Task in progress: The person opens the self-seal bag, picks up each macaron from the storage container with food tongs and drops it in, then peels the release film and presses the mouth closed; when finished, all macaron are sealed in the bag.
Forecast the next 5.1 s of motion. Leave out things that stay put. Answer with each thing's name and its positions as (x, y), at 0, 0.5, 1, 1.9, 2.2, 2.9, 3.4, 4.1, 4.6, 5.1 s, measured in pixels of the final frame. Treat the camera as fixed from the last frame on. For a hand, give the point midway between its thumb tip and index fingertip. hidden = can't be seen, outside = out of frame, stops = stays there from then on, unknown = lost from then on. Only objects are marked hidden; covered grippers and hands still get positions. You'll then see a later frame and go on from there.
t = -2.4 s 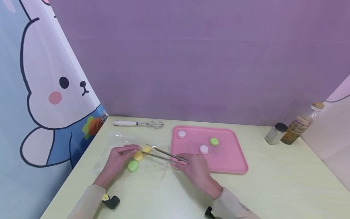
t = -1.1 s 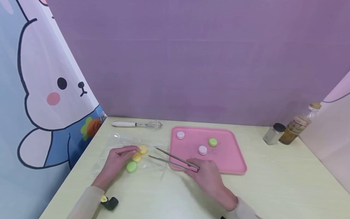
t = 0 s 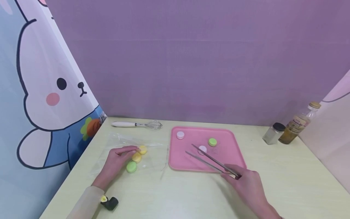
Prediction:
metal food tongs: (213, 162) (225, 163) (226, 163) (220, 164) (213, 163) (182, 168) (170, 169) (165, 171) (166, 169) (178, 164)
lilac macaron: (202, 150) (202, 150) (202, 149) (196, 150) (188, 150) (157, 158) (145, 163) (141, 166) stops
right hand: (222, 172) (231, 171) (231, 171) (226, 172) (219, 173) (192, 175) (179, 174) (174, 176) (176, 175) (188, 172)

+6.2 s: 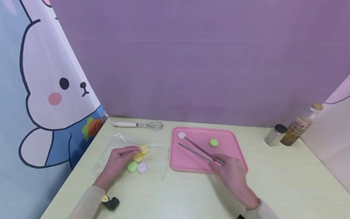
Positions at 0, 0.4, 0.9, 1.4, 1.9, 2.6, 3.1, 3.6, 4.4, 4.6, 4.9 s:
metal food tongs: (203, 153) (203, 150) (201, 147) (201, 147) (201, 146) (203, 151) (198, 159) (184, 167) (171, 165) stops
lilac macaron: (182, 136) (182, 136) (182, 136) (181, 135) (181, 135) (182, 138) (175, 147) (159, 156) (148, 157) stops
right hand: (209, 161) (211, 157) (208, 154) (206, 153) (205, 152) (210, 158) (206, 168) (192, 175) (178, 172) stops

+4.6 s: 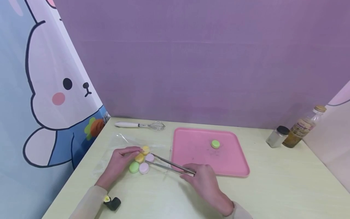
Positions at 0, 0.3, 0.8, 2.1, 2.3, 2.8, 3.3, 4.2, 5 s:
metal food tongs: (172, 166) (171, 166) (173, 167) (203, 167) (211, 168) (229, 170) (241, 169) (237, 161) (237, 161)
right hand: (179, 173) (178, 173) (181, 174) (209, 175) (217, 177) (234, 179) (247, 179) (244, 169) (243, 168)

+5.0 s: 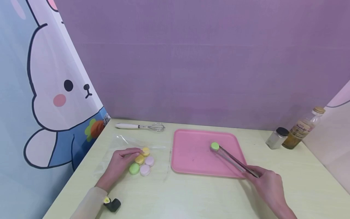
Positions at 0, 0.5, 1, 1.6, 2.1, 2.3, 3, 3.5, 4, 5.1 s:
metal food tongs: (237, 162) (227, 165) (209, 168) (189, 164) (180, 161) (177, 161) (176, 161) (179, 160) (187, 162) (244, 169)
green macaron: (215, 147) (201, 148) (182, 156) (165, 155) (158, 153) stops
right hand: (243, 169) (233, 172) (215, 177) (196, 172) (187, 168) (184, 167) (182, 167) (186, 167) (194, 170) (252, 179)

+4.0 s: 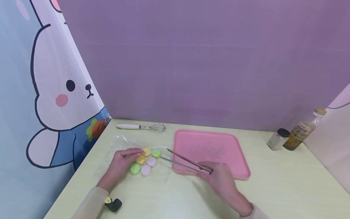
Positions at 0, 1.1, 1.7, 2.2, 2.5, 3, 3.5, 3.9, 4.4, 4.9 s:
metal food tongs: (188, 162) (245, 169) (274, 169) (276, 168) (276, 169) (277, 170) (278, 172) (279, 173) (280, 175) (286, 180)
right hand: (195, 170) (253, 180) (284, 180) (285, 177) (285, 177) (288, 180) (289, 182) (288, 184) (287, 180) (252, 174)

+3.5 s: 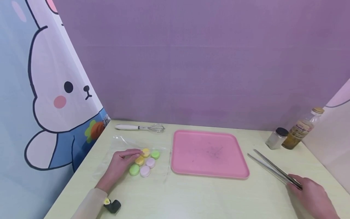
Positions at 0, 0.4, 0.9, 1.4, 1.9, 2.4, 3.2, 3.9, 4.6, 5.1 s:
metal food tongs: (277, 172) (278, 172) (279, 174) (289, 182) stops
clear self-seal plastic bag: (135, 159) (135, 159) (134, 159) (135, 160) (136, 161) (136, 161) (141, 161) (142, 163) (160, 172) (181, 172)
lilac macaron: (145, 172) (145, 172) (145, 172) (145, 172) (145, 172) (145, 172) (145, 172) (146, 174) (176, 177) (192, 178)
lilac macaron: (150, 162) (150, 162) (150, 162) (150, 162) (150, 162) (150, 162) (150, 162) (151, 164) (169, 168) (182, 173)
green macaron: (155, 155) (155, 155) (155, 155) (155, 155) (155, 155) (155, 155) (155, 155) (155, 155) (162, 159) (173, 174)
yellow macaron: (146, 153) (146, 153) (146, 153) (146, 153) (146, 153) (146, 153) (146, 155) (146, 157) (156, 163) (166, 176)
left hand: (139, 154) (139, 153) (139, 153) (141, 154) (144, 158) (150, 151) (161, 140) (160, 143) (153, 140) (155, 142)
right hand: (288, 181) (287, 183) (286, 179) (251, 173) (208, 186) (180, 194) (156, 184) (155, 186) (187, 178) (213, 171)

